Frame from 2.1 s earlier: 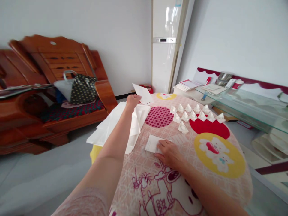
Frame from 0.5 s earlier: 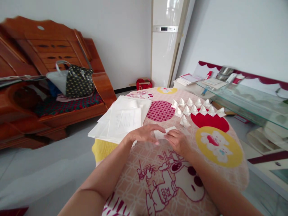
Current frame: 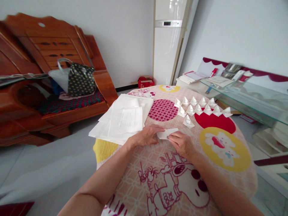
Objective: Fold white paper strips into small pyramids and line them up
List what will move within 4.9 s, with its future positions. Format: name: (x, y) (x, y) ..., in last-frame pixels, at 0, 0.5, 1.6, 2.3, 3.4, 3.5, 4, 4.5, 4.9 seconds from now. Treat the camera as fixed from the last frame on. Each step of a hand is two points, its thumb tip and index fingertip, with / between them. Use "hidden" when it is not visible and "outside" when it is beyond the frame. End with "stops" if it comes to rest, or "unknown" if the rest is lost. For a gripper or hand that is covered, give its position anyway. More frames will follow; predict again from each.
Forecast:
flat white lined paper sheet: (131, 119) (131, 119) (131, 119) (133, 118) (141, 119) (142, 120) (147, 123) stops
left hand: (159, 143)/(166, 132) (159, 138)/(166, 138) (163, 140)/(164, 143) (137, 116)/(130, 109) (144, 133)/(148, 122) (146, 130)/(150, 123) (155, 135)/(160, 133) (154, 128)/(155, 129) (161, 141)/(163, 138)
right hand: (171, 139)/(167, 143) (170, 139)/(171, 144) (165, 146)/(168, 149) (166, 145)/(170, 150) (168, 143)/(171, 149) (169, 142)/(171, 148) (175, 137)/(175, 143) (171, 138)/(169, 143) (165, 145)/(165, 148)

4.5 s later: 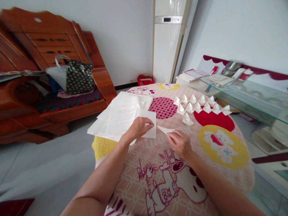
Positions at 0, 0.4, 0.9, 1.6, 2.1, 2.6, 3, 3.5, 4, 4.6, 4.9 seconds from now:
small folded white paper: (167, 131) (168, 134) (169, 134) stops
left hand: (153, 125)/(154, 126) (160, 139)/(161, 135) (159, 139)/(161, 142) (164, 136)/(162, 138) (163, 134)/(163, 135) stops
right hand: (170, 135)/(168, 140) (164, 142)/(164, 146) (167, 143)/(165, 147) (169, 145)/(172, 151) (170, 149)/(174, 155) (171, 149)/(175, 157) (170, 149)/(175, 156) (170, 149)/(175, 156) (172, 145)/(168, 149) (171, 148)/(172, 155) unknown

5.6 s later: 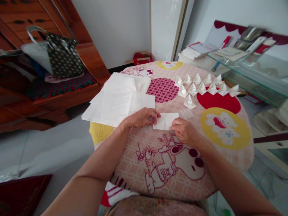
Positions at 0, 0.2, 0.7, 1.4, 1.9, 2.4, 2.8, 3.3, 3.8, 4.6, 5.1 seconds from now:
left hand: (152, 123)/(155, 125) (152, 123)/(156, 125) (157, 124)/(158, 124) (162, 118)/(161, 118) (162, 117)/(160, 118) (162, 117)/(161, 118) (162, 117)/(161, 118) (161, 117)/(161, 118) (163, 117)/(161, 118) (160, 120)/(163, 114) (150, 114)/(160, 112)
right hand: (174, 129)/(175, 137) (174, 129)/(174, 136) (173, 130)/(171, 137) (172, 131)/(172, 138) (172, 131)/(172, 138) (173, 130)/(171, 136) (171, 128)/(165, 131) (170, 127)/(165, 132) (172, 129)/(169, 136) stops

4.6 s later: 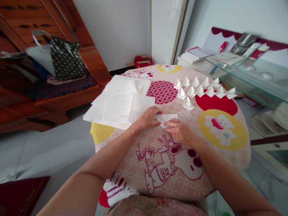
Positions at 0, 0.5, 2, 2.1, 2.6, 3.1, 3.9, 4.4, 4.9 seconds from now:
left hand: (159, 122)/(162, 115) (150, 116)/(160, 113) (160, 131)/(165, 134) (159, 131)/(165, 134) (159, 132)/(165, 134) (159, 131)/(165, 132) (160, 130)/(167, 130) (161, 132)/(167, 131) (162, 134)/(165, 132)
right hand: (170, 130)/(166, 136) (170, 130)/(166, 136) (169, 119)/(168, 124) (169, 120)/(171, 124) (172, 118)/(172, 120) (169, 118)/(170, 121) (170, 118)/(170, 122) (170, 118)/(169, 122) (171, 115)/(170, 117)

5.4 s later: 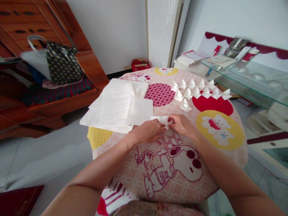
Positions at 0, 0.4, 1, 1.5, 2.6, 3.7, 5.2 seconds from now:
small folded white paper: (163, 121) (165, 122) (167, 120) (169, 118) (162, 120) (162, 124) (166, 121)
left hand: (161, 136)/(163, 135) (161, 136)/(164, 135) (162, 132)/(165, 130) (165, 126)/(165, 127) (165, 124)/(165, 116) (161, 118)/(160, 124) (162, 118)/(163, 121)
right hand: (170, 125)/(168, 123) (177, 116)/(175, 117) (177, 117)/(175, 115) (172, 117)/(172, 113) (165, 125)/(167, 124) (164, 130)/(166, 131) (165, 126)/(171, 126)

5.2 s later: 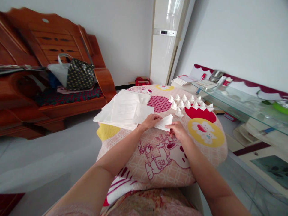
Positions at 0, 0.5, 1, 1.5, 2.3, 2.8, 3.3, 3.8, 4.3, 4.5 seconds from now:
small folded white paper: (164, 123) (166, 126) (166, 126) (165, 127) (165, 128) (165, 129) (168, 126) (166, 128) stops
left hand: (161, 120)/(162, 123) (164, 125)/(163, 125) (162, 124)/(161, 124) (160, 126)/(161, 124) (158, 127)/(162, 128) (160, 129)/(163, 129) (162, 132)/(162, 133) stops
right hand: (163, 126)/(168, 127) (165, 129)/(171, 133) (169, 128)/(168, 129) (168, 126)/(166, 123) (169, 125)/(168, 129) (170, 127)/(169, 131) (174, 119)/(171, 119) (167, 125)/(166, 124) (173, 121)/(171, 121) (167, 125)/(166, 125)

